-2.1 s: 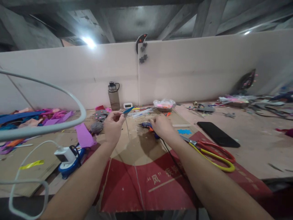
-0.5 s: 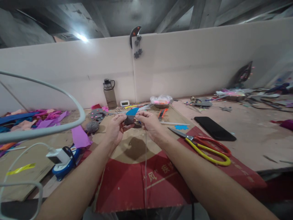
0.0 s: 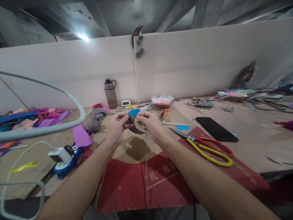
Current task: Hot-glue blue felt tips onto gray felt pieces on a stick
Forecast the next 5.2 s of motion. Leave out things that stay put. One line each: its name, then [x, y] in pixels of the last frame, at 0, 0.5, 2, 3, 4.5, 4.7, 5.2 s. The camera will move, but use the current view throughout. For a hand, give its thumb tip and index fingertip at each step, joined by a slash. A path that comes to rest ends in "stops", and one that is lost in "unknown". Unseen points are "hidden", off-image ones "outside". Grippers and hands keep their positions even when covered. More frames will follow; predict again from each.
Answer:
gray felt crescent with blue tip on a thin stick: [132, 119] [133, 119] [133, 120] [134, 118] [119, 111] stops
blue hot glue gun: hidden hidden hidden hidden [148, 124] [149, 121] [142, 108]
left hand: [129, 115]/[126, 116] [130, 116]/[127, 113] [133, 118]/[134, 117] [134, 118]/[133, 116] [117, 110]/[115, 111] [118, 110]/[117, 112] [119, 111]/[118, 113]
right hand: [136, 116]/[137, 118] [137, 115]/[140, 117] [135, 117]/[133, 117] [138, 117]/[138, 119] [149, 129]/[152, 129] [149, 126]/[151, 126] [139, 117]/[138, 111]

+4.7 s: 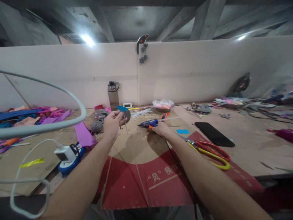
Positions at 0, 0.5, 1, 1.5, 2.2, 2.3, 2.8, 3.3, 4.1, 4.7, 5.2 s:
gray felt crescent with blue tip on a thin stick: [125, 113] [124, 113] [125, 115] [125, 115] [125, 115] [126, 115] [125, 114] [125, 113] [126, 113] [134, 116] [136, 118]
blue hot glue gun: [151, 123] [147, 110] [143, 113] [143, 113] [144, 112] [144, 112] [145, 112] [147, 111] hidden hidden hidden
left hand: [124, 112]/[122, 113] [124, 112]/[123, 115] [125, 113]/[125, 114] [125, 113]/[125, 115] [125, 113]/[125, 115] [125, 113]/[125, 114] [124, 113]/[124, 114] [124, 112]/[123, 113] [125, 113]/[125, 113] [132, 117]/[132, 117] [134, 117]/[134, 118]
right hand: [151, 128]/[153, 128] [144, 119]/[143, 113] [141, 122]/[139, 115] [142, 122]/[139, 115] [142, 121]/[140, 114] [141, 122]/[140, 114] [143, 121]/[141, 113] [144, 120]/[143, 110] unknown

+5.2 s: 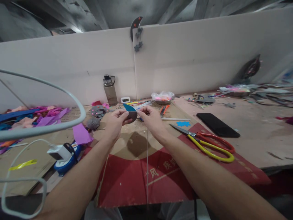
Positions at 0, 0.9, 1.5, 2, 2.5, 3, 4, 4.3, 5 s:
gray felt crescent with blue tip on a thin stick: [131, 113] [132, 115] [132, 117] [135, 116] [136, 117] [136, 116] [112, 106] [115, 107] [119, 109]
blue hot glue gun: hidden hidden hidden hidden hidden hidden [150, 121] [149, 119] [139, 105]
left hand: [129, 112]/[129, 113] [129, 113]/[129, 113] [131, 114]/[130, 114] [136, 116]/[135, 114] [137, 116]/[139, 115] [135, 115]/[134, 113] [109, 106]/[109, 108] [113, 106]/[111, 108] [117, 108]/[115, 109]
right hand: [139, 111]/[139, 113] [136, 113]/[138, 115] [134, 116]/[137, 119] [136, 114]/[139, 117] [136, 113]/[138, 116] [136, 114]/[137, 116] [149, 119]/[156, 122] [149, 123]/[151, 122] [137, 117]/[135, 111]

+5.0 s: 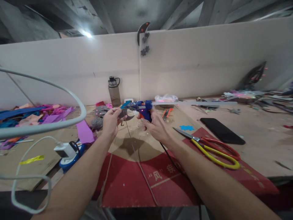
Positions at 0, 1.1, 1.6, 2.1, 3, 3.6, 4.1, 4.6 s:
gray felt crescent with blue tip on a thin stick: [124, 110] [124, 109] [124, 108] [126, 110] [135, 113] [136, 114] [137, 115] [137, 118]
left hand: [122, 109]/[120, 110] [122, 109]/[120, 110] [122, 109]/[120, 109] [124, 109]/[122, 110] [132, 112]/[130, 113] [134, 113]/[132, 113] [134, 114]/[134, 113] [137, 114]/[137, 116]

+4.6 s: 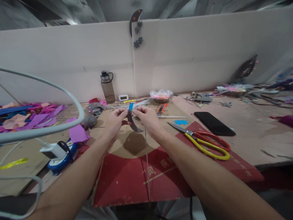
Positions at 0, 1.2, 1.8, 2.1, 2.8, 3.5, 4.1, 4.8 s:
gray felt crescent with blue tip on a thin stick: [130, 114] [131, 114] [131, 113] [129, 112] [123, 112] [111, 109] [111, 105] [116, 107]
blue hot glue gun: hidden hidden hidden hidden hidden hidden [147, 101] [135, 104]
left hand: [130, 110]/[130, 112] [134, 114]/[135, 114] [131, 112]/[130, 113] [128, 111]/[126, 112] [121, 110]/[120, 111] [103, 106]/[103, 106] [108, 104]/[107, 106] [115, 106]/[115, 108]

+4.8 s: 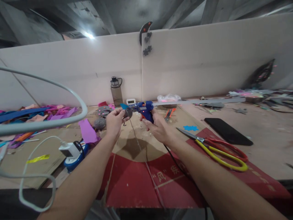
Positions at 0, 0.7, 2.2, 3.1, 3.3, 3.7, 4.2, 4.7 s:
gray felt crescent with blue tip on a thin stick: [127, 111] [126, 111] [127, 110] [138, 114] [139, 115] stops
blue hot glue gun: [146, 108] [146, 108] hidden [166, 121] [166, 121] hidden hidden hidden
left hand: [126, 109]/[126, 111] [126, 109]/[125, 110] [126, 110]/[125, 110] [136, 115]/[135, 114] stops

